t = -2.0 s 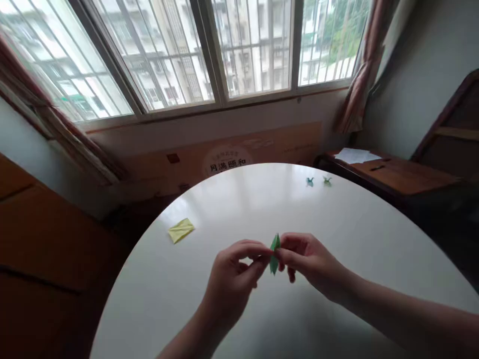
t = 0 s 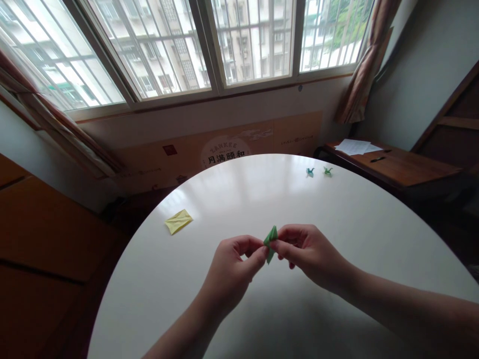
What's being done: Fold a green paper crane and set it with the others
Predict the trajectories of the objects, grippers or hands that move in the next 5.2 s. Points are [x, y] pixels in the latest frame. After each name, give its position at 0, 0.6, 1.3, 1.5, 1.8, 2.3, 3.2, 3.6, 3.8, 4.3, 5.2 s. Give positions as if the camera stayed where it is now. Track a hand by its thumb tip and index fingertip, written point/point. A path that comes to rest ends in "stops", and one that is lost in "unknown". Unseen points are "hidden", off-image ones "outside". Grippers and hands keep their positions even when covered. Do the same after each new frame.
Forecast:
left hand: [271, 247]/[270, 259] [271, 247]/[268, 254] [270, 247]/[270, 246] [266, 245]/[264, 248] [262, 244]/[264, 252] [264, 248]/[267, 257] [272, 242]/[272, 251] [276, 244]/[270, 253] [274, 242]/[268, 252] [272, 240]/[270, 250] [271, 244]/[269, 248]
right hand: [268, 247]/[267, 252] [263, 257]/[264, 262] [267, 250]/[263, 250] [267, 247]/[263, 245] [272, 232]/[269, 254] [268, 250]/[265, 253] [268, 246]/[268, 250] [267, 248]/[269, 253] [268, 247]/[266, 252] [268, 246]/[265, 247] [265, 252]/[269, 257]

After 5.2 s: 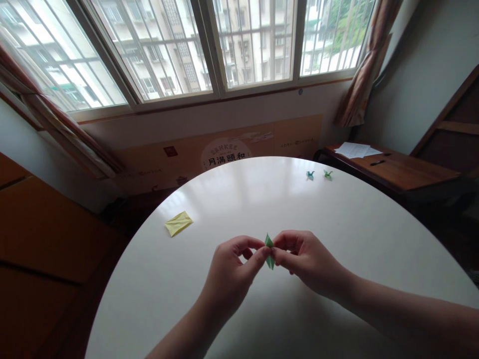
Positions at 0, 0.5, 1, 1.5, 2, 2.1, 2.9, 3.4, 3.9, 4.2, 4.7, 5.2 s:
green origami paper: [269, 250] [269, 253] [264, 255] [264, 240] [271, 235] [270, 234] [266, 240] [271, 244] [272, 251] [269, 249] [269, 246] [267, 251]
left hand: [271, 248]/[269, 252] [268, 241]/[267, 253] [265, 242]/[263, 254] [262, 243]/[263, 248] [267, 242]/[267, 248] [270, 243]/[269, 247] [266, 243]/[263, 241] [271, 246]/[271, 250] [275, 253]/[271, 257] [274, 249]/[269, 254] [275, 249]/[271, 251] [270, 247]/[262, 258]
right hand: [265, 256]/[269, 261] [264, 256]/[268, 263] [262, 259]/[263, 265] [265, 248]/[266, 249] [270, 240]/[266, 240] [272, 238]/[268, 239] [265, 249]/[260, 247] [267, 249]/[261, 246] [268, 253]/[265, 257] [269, 251]/[262, 252] [268, 251]/[264, 251] [267, 257]/[264, 257]

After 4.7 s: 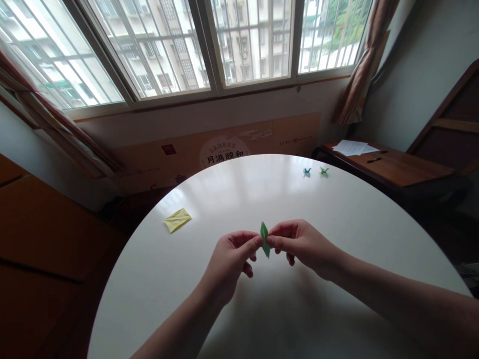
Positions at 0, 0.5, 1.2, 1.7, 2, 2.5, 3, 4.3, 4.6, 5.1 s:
left hand: [270, 241]/[267, 244] [265, 240]/[258, 250] [272, 240]/[272, 248] [267, 242]/[267, 244] [267, 243]/[268, 242] [262, 242]/[258, 252] [264, 238]/[264, 243] [254, 244]/[262, 245] [252, 239]/[258, 236] [255, 240]/[260, 240]
right hand: [263, 244]/[260, 245] [262, 249]/[260, 250] [266, 240]/[262, 239] [265, 242]/[262, 243] [263, 248]/[260, 249] [259, 253]/[255, 250] [259, 253]/[258, 252] [264, 239]/[261, 252] [264, 235]/[265, 242] [260, 242]/[257, 245]

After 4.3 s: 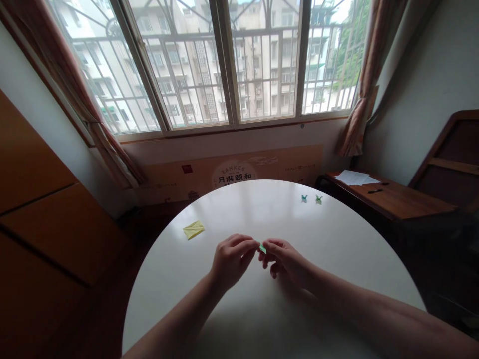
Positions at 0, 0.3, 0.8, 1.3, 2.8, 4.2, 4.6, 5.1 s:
right hand: [262, 244]/[260, 256] [263, 242]/[263, 249] [259, 247]/[258, 251] [259, 250]/[256, 253] stops

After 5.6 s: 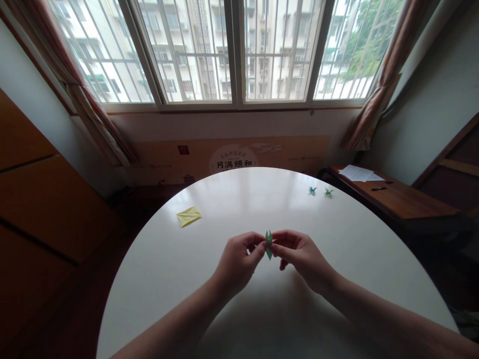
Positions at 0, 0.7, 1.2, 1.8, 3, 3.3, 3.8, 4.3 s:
right hand: [269, 249]/[268, 241] [269, 249]/[271, 254] [269, 248]/[272, 252] [275, 243]/[276, 248] [273, 251]/[275, 251] [271, 250]/[275, 252] [270, 251]/[269, 251] [268, 246]/[271, 252]

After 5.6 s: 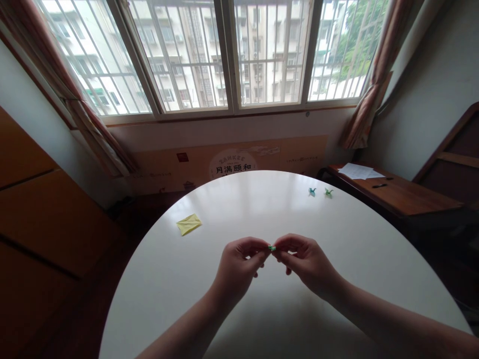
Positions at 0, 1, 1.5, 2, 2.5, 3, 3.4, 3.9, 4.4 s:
left hand: [271, 253]/[272, 251] [277, 251]/[267, 249] [275, 250]/[266, 247] [274, 248]/[274, 253] [276, 250]/[274, 257] [274, 245]/[272, 253] [274, 248]/[270, 247] [269, 249]/[266, 239] [270, 248]/[264, 237]

